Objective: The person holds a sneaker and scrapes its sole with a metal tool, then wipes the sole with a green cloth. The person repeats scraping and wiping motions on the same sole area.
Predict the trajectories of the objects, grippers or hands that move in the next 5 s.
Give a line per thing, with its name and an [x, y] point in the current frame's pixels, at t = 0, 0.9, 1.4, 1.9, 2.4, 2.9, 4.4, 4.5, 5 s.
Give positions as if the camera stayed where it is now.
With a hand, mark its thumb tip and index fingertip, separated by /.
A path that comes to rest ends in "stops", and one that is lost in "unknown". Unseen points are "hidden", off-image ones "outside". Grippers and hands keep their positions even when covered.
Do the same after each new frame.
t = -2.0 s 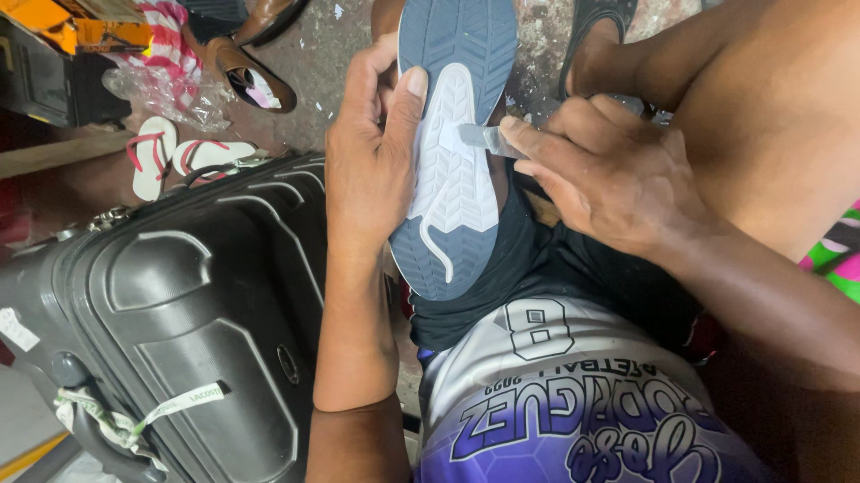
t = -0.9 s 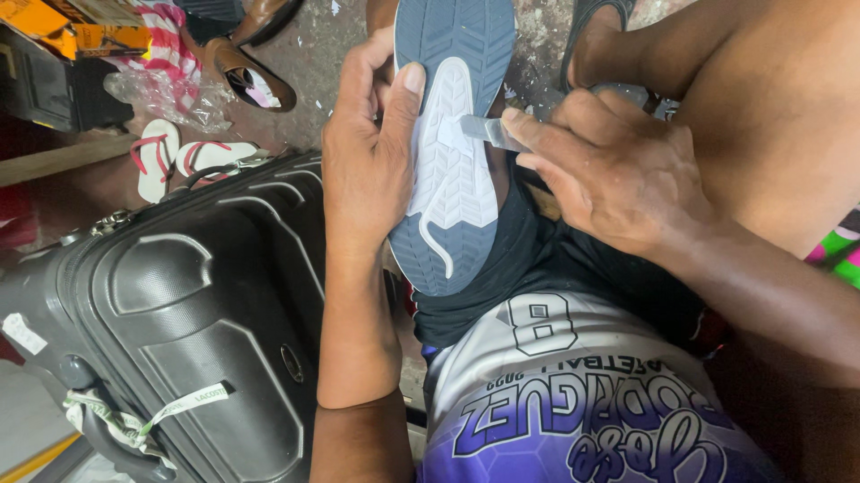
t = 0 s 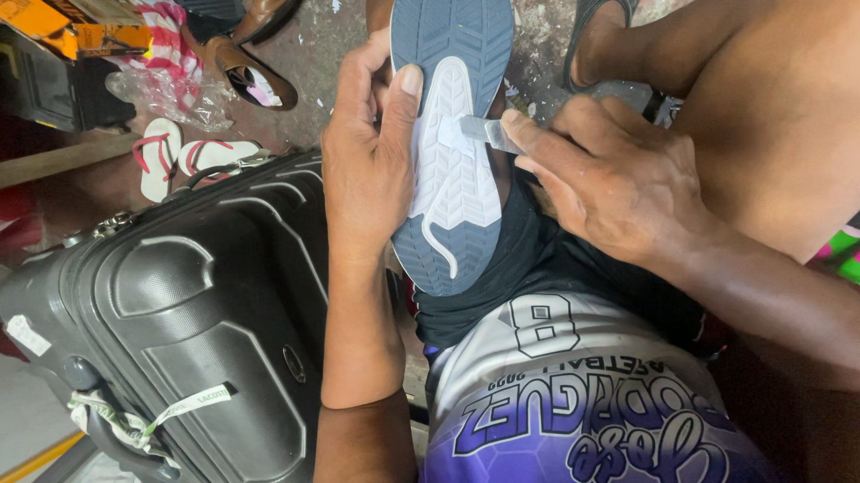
white sneaker with blue-gray sole: [450, 134] [443, 125] [445, 135] [448, 136] [451, 134] [441, 123] [432, 115] stops
metal utility knife: [497, 133] [482, 144] [488, 141] [492, 144] [499, 141] [510, 134] [495, 138] stops
left hand: [414, 74]/[403, 42] [406, 90]/[388, 45] [404, 87]/[397, 50] [409, 92]/[402, 56] [406, 95]/[398, 61] [396, 97]/[375, 58] [385, 101]/[359, 63] [385, 99]/[366, 64] [384, 110]/[359, 76]
right hand: [522, 166]/[504, 120] [519, 183]/[491, 135] [518, 176]/[497, 132] [523, 174]/[502, 132] [527, 179]/[510, 132] [542, 166]/[525, 113] [496, 165]/[514, 139] [496, 164]/[514, 142] [499, 171]/[516, 140]

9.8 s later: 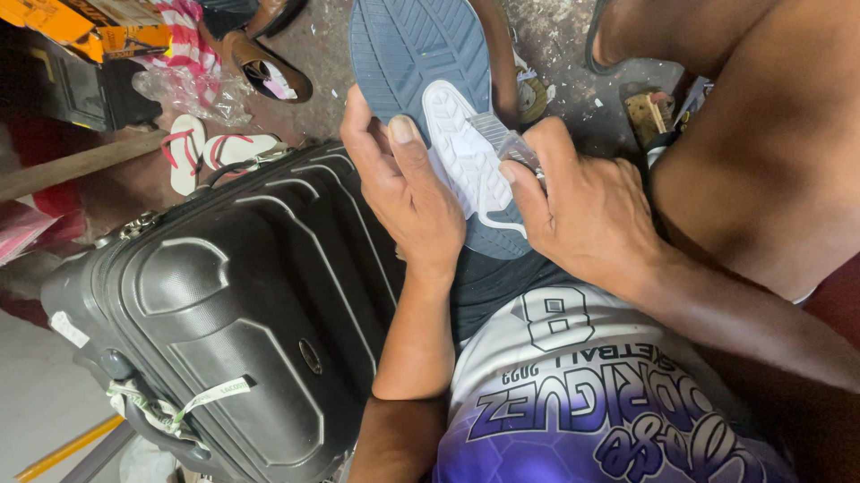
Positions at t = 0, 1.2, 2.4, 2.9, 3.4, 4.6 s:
white sneaker with blue-gray sole: [445, 115] [439, 111] [481, 111] [556, 97] [513, 137] [506, 137]
metal utility knife: [513, 148] [506, 155] [667, 69] [647, 156] [606, 135] [605, 97]
left hand: [398, 126]/[367, 88] [394, 125]/[364, 87] [418, 122]/[390, 51] [520, 152]/[484, 131] [505, 171]/[481, 150] [494, 166]/[471, 157]
right hand: [511, 172]/[532, 143] [501, 178]/[521, 157] [608, 128]/[651, 80] [645, 14]/outside [548, 87]/[546, 59] [520, 108]/[545, 65]

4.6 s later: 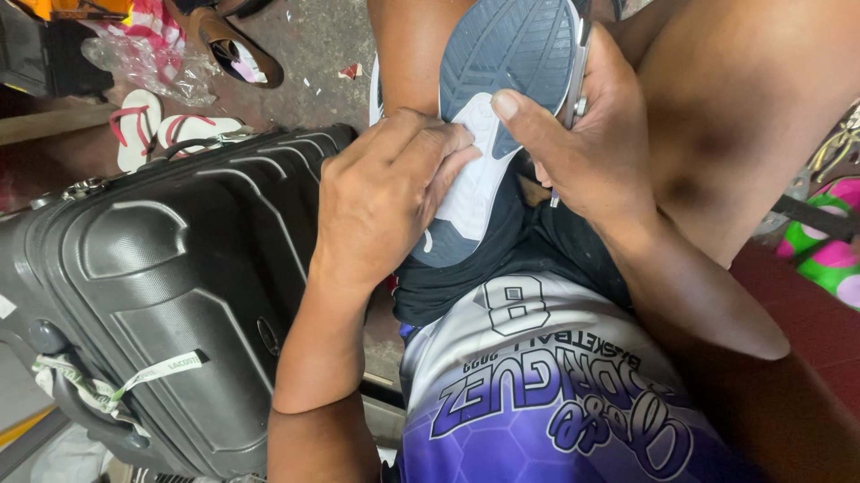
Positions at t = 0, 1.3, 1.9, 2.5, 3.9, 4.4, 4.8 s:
white sneaker with blue-gray sole: [488, 123] [492, 122] [495, 125] [493, 130] [431, 117] [435, 110] [429, 110]
metal utility knife: [575, 97] [573, 107] [578, 115] [574, 114] [535, 196] [532, 191] [571, 143]
left hand: [475, 149]/[455, 137] [475, 154]/[464, 146] [481, 158]/[463, 151] [475, 164]/[465, 155] [446, 149]/[421, 141] [447, 139]/[425, 134] [444, 132]/[427, 135]
right hand: [502, 98]/[525, 64] [503, 98]/[530, 73] [511, 102]/[530, 82] [504, 121]/[533, 98] [509, 113]/[493, 100] [503, 116]/[508, 81] [610, 60]/[535, 94]

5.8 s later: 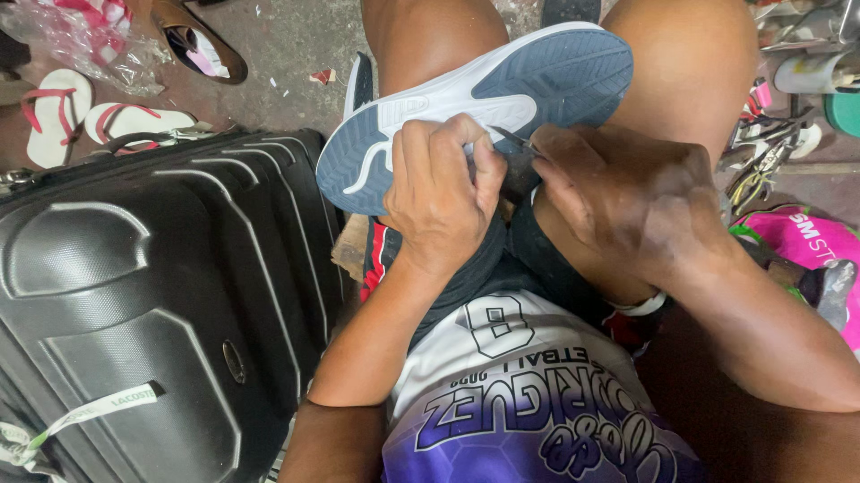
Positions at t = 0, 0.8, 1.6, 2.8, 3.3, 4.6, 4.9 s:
white sneaker with blue-gray sole: [476, 107] [490, 107] [482, 101] [482, 98] [483, 97] [506, 190] [515, 214]
metal utility knife: [524, 145] [607, 43] [538, 144] [527, 129] [524, 127] [547, 213] [545, 229]
left hand: [482, 130]/[471, 127] [502, 137]/[490, 130] [489, 131]/[479, 128] [490, 133]/[481, 128] [492, 136]/[481, 127] [472, 182]/[465, 131] [483, 217]/[472, 169]
right hand: [543, 171]/[551, 142] [600, 64]/[628, 41] [544, 169]/[558, 137] [542, 148]/[548, 137] [547, 154]/[555, 137] [561, 243]/[571, 203] [552, 254]/[573, 227]

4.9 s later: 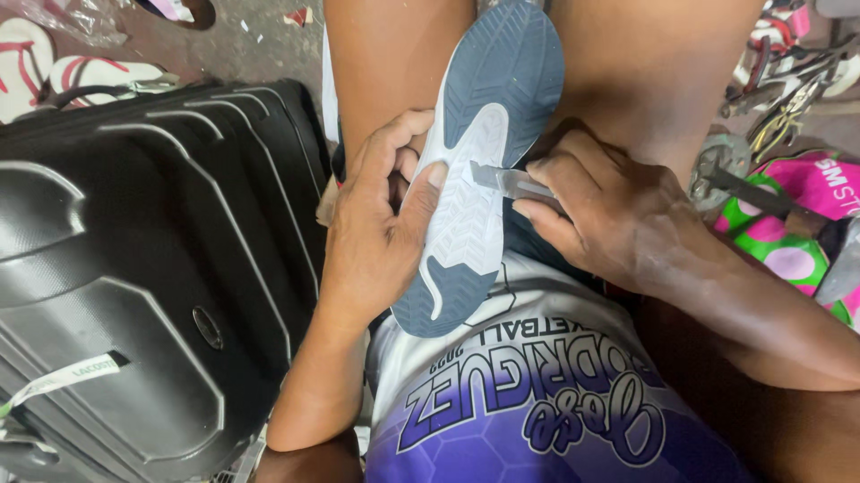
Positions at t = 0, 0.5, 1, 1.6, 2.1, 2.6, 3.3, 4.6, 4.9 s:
white sneaker with blue-gray sole: [477, 168] [486, 166] [489, 159] [487, 157] [495, 158] [495, 157] [499, 153] [494, 154] [488, 151]
metal utility knife: [516, 184] [521, 182] [523, 177] [522, 173] [529, 176] [528, 175] [538, 175] [539, 177] [570, 173]
left hand: [441, 173]/[426, 118] [453, 171]/[439, 119] [455, 169]/[441, 117] [452, 164]/[445, 117] [457, 166]/[448, 117] [459, 165]/[451, 115] [460, 161]/[454, 113] [452, 163]/[449, 115] [441, 165]/[437, 117]
right hand: [525, 211]/[546, 179] [530, 210]/[556, 179] [531, 206]/[551, 175] [531, 203]/[552, 172] [534, 203]/[553, 171] [536, 204]/[555, 170] [541, 201]/[561, 166] [541, 204]/[563, 171] [572, 200]/[582, 169]

